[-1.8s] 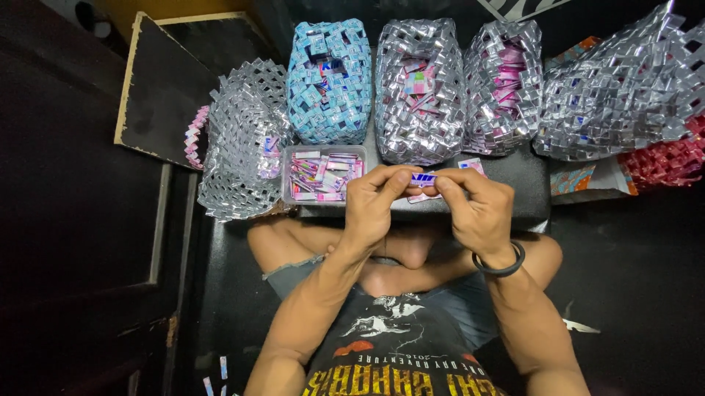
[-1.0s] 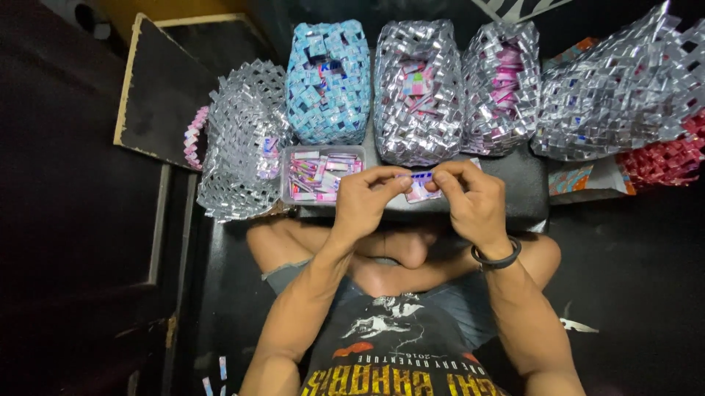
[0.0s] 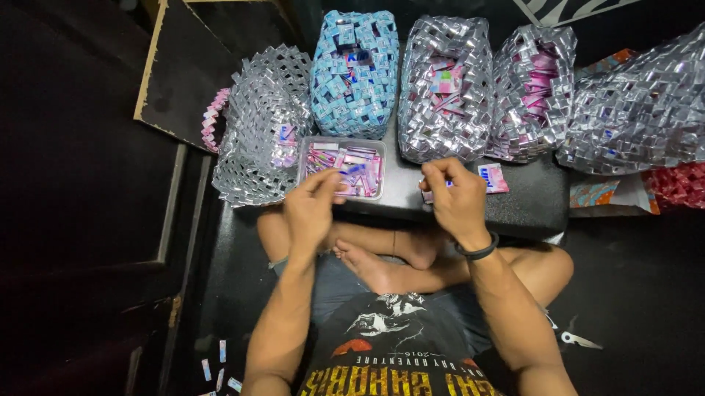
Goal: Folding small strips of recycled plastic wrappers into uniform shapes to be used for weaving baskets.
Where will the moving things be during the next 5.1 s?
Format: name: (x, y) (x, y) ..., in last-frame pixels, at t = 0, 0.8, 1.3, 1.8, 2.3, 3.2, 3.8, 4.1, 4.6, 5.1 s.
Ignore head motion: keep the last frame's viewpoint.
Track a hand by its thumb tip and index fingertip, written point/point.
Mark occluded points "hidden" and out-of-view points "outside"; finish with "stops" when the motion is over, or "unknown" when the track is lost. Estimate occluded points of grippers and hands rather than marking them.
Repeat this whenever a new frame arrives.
pink Klin wrapper piece: (427, 195) (427, 195) (447, 186) (453, 187) (462, 180) (485, 194) (476, 215) (478, 210) (484, 211) (491, 210)
left hand: (336, 178)/(340, 171) (260, 139)/(254, 143) (338, 131)/(334, 126) (361, 146)/(359, 142) (436, 191)/(436, 177) (461, 198)/(459, 188) (447, 203)/(451, 196) (452, 205)/(451, 198) (445, 199)/(449, 195) (449, 201)/(455, 197)
right hand: (427, 165)/(424, 176) (499, 169)/(501, 171) (441, 192)/(458, 175) (450, 185)/(461, 186) (467, 181)/(474, 183) (479, 191)/(488, 184) (466, 205)/(471, 200) (465, 198)/(468, 194) (471, 202)/(467, 215) (480, 193)/(469, 221)

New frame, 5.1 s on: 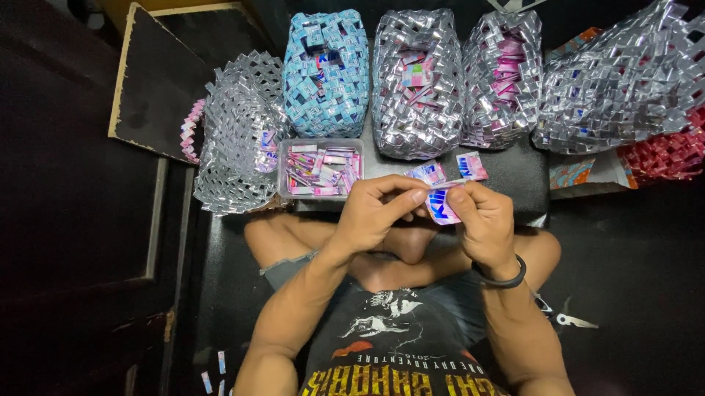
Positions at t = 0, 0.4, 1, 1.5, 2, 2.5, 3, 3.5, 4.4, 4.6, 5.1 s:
pink Klin wrapper piece: (443, 204) (443, 202) (434, 192) (442, 188) (445, 188) (446, 187) (446, 188) (446, 186) (444, 186) (437, 186) (418, 189)
left hand: (422, 195)/(427, 190) (420, 197)/(428, 194) (420, 189)/(418, 180) (411, 183)/(421, 183) (433, 205)/(428, 191) (432, 206)/(433, 199) (429, 203)/(429, 195) (429, 201)/(431, 197) (425, 192)/(427, 193) (425, 191)/(414, 159) (414, 179)/(411, 185)
right hand: (450, 184)/(443, 214) (452, 188)/(445, 214) (423, 204)/(446, 184) (447, 179)/(440, 203) (452, 176)/(443, 210) (459, 175)/(446, 206) (454, 178)/(444, 206) (458, 178)/(444, 206) (458, 175)/(438, 210) (451, 180)/(438, 217) (411, 201)/(421, 198)

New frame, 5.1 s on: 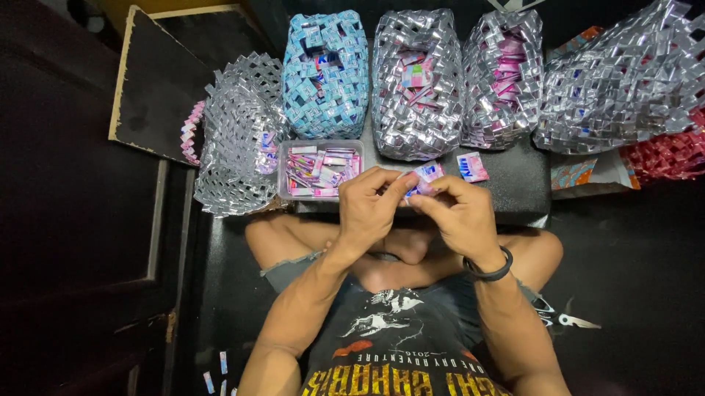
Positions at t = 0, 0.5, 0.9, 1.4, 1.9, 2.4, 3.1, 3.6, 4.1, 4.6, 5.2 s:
pink Klin wrapper piece: (418, 187) (419, 190) (414, 188) (410, 183) (411, 182) (413, 183) (423, 197) (429, 200) (415, 197) (415, 193) (418, 182)
left hand: (414, 177)/(411, 183) (428, 195)/(414, 142) (413, 181)/(410, 187) (403, 169)/(407, 182) (403, 167)/(408, 182) (407, 171)/(412, 183) (417, 180)/(418, 188) (419, 190)/(411, 211) (414, 184)/(411, 181) (407, 173)/(407, 181) (384, 168)/(394, 159)
right hand: (411, 199)/(421, 197) (436, 177)/(439, 221) (425, 198)/(432, 177) (414, 204)/(420, 188) (408, 209)/(417, 194) (406, 206)/(413, 196) (416, 199)/(420, 198) (428, 195)/(419, 188) (418, 194)/(420, 195) (428, 188)/(435, 197) (419, 189)/(410, 205)

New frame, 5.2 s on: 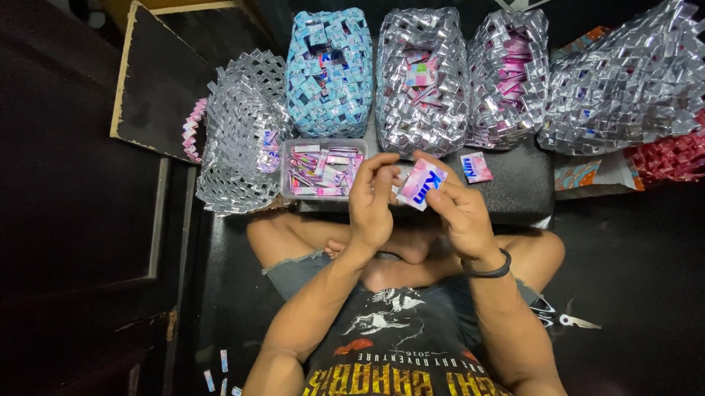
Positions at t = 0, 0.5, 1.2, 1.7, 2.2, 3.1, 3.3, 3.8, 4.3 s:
pink Klin wrapper piece: (421, 184) (425, 178) (418, 174) (422, 176) (426, 179) (427, 177) (428, 208) (459, 222) (415, 175)
left hand: (387, 169)/(397, 161) (417, 191)/(408, 180) (419, 193)/(410, 193) (424, 200)/(415, 193) (426, 200)/(423, 194) (435, 217)/(414, 199) (428, 213)/(430, 180) (439, 234)/(434, 197) (412, 187)/(398, 179)
right hand: (422, 190)/(413, 207) (428, 189)/(408, 180) (427, 202)/(429, 188) (429, 198)/(433, 191) (433, 198)/(437, 190) (445, 190)/(442, 187) (442, 210)/(442, 207) (460, 182)/(451, 198) (431, 198)/(439, 182)

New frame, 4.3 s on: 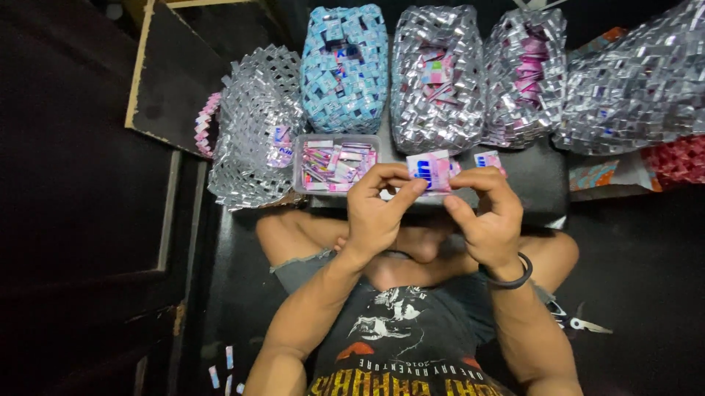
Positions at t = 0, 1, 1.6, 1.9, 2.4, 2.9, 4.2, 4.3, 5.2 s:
pink Klin wrapper piece: (430, 173) (448, 178) (447, 175) (447, 181) (453, 182) (456, 188) (463, 191) (463, 190) (470, 194)
left hand: (426, 185)/(411, 176) (442, 205)/(419, 173) (448, 195)/(440, 193) (449, 194)/(438, 197) (452, 197)/(441, 200) (454, 202)/(440, 208) (465, 209)/(451, 209) (467, 210)/(456, 206) (452, 203)/(463, 202)
right hand: (445, 197)/(454, 180) (455, 193)/(460, 188) (454, 195)/(461, 190) (456, 195)/(462, 188) (463, 195)/(467, 192) (462, 198)/(468, 195) (471, 201)/(472, 196) (467, 201)/(470, 193) (467, 216)/(478, 215)

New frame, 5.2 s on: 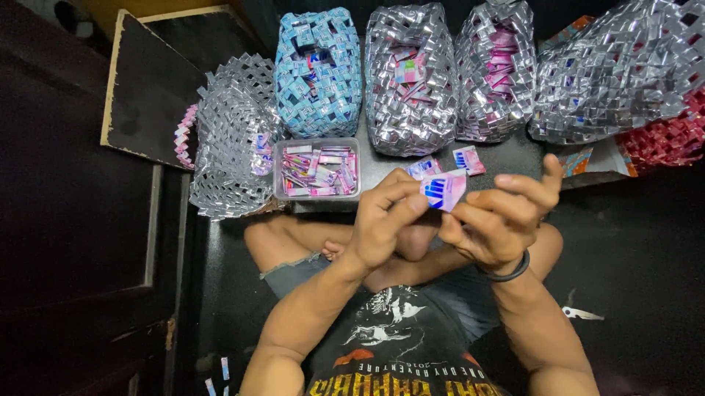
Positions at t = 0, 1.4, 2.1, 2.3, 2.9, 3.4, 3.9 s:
pink Klin wrapper piece: (443, 190) (430, 180) stops
left hand: (426, 200)/(436, 199) (432, 194)/(426, 189) (427, 198)/(425, 197) stops
right hand: (441, 212)/(453, 210) (439, 190)/(446, 188) (436, 191)/(445, 187) (435, 193)/(444, 188) (436, 190)/(444, 190) (435, 191)/(444, 188) (438, 198)/(449, 190)

